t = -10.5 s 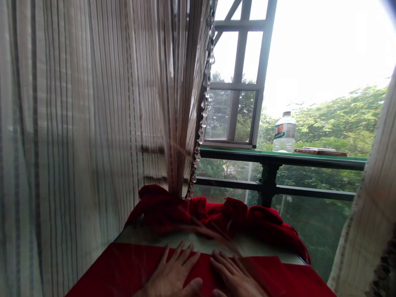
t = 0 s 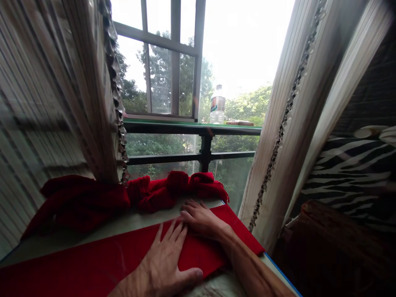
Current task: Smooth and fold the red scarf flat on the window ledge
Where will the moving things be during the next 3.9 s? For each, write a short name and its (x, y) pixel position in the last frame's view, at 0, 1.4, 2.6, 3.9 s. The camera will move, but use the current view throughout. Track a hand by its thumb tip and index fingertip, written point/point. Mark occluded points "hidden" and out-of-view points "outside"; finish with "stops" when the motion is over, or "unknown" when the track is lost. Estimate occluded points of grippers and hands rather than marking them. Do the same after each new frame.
long folded red scarf: (133, 260) (149, 252) (145, 247) (161, 241)
left hand: (202, 272)/(189, 227) (188, 211)/(188, 214) (211, 229)/(220, 232) (228, 247)/(235, 249)
right hand: (182, 213)/(180, 206) (196, 192)/(199, 198) (203, 192)/(205, 193) (203, 194)/(205, 194)

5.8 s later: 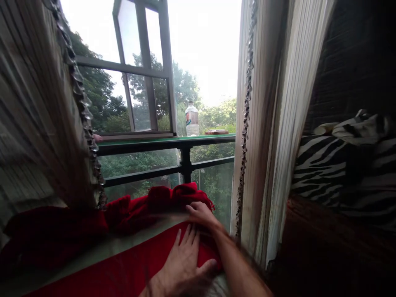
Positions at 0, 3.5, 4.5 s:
long folded red scarf: (133, 269) outside (142, 292)
right hand: (185, 207)/(188, 206) (130, 274)/(125, 264) (183, 241)/(186, 225)

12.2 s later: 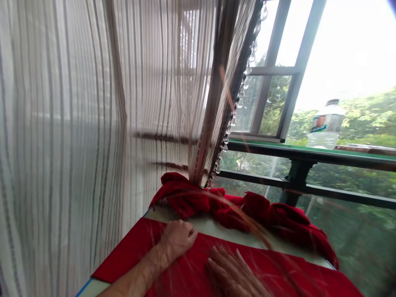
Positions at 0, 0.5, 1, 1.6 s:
right hand: outside/(210, 264) (217, 287)/(207, 262) outside/(211, 259) outside/(212, 260)

